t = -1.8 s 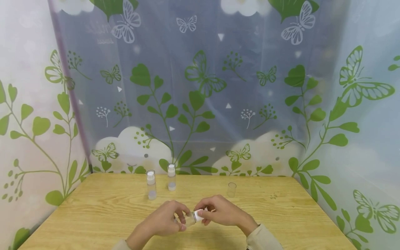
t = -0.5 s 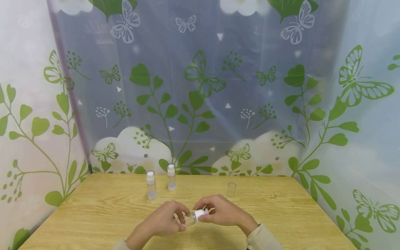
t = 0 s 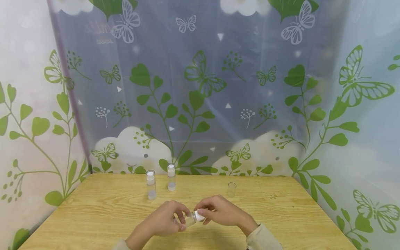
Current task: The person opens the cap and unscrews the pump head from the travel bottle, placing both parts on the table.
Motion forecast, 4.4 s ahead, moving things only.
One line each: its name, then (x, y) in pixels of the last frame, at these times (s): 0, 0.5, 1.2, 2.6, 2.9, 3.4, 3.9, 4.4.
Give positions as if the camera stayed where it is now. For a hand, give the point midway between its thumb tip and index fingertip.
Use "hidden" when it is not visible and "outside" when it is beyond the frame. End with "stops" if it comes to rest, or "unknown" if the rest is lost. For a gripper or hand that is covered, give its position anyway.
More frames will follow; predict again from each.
white pump head: (200, 215) (201, 212) (216, 199) (230, 194) (232, 195) (234, 201) (235, 205) (236, 208)
right hand: (196, 207) (197, 208) (210, 196) (224, 191) (227, 191) (229, 195) (229, 197) (230, 199)

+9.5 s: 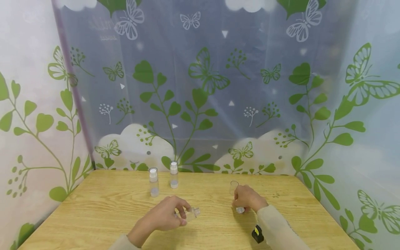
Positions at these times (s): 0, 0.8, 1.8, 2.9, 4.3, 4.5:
clear travel bottle body: (188, 215) (187, 215) (188, 215) (199, 216) (245, 224) (245, 224)
left hand: (190, 214) (190, 214) (190, 214) (200, 216) (244, 221) (244, 220)
right hand: (233, 200) (233, 201) (232, 202) (240, 197) (258, 200) (258, 199)

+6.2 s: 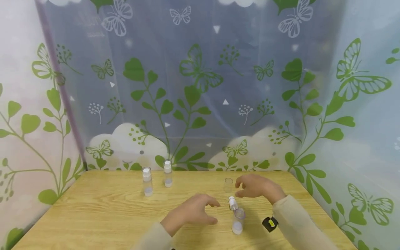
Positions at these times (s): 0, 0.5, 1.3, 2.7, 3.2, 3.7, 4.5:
capped clear pump bottle: (148, 181) (148, 181) (148, 181) (168, 201) (182, 215) (187, 224) (188, 226)
left hand: (217, 210) (172, 201) (147, 185) (169, 209) (180, 219) (184, 227) (186, 229)
right hand: (234, 190) (215, 193) (203, 200) (195, 199) (196, 206) (195, 214) (195, 219)

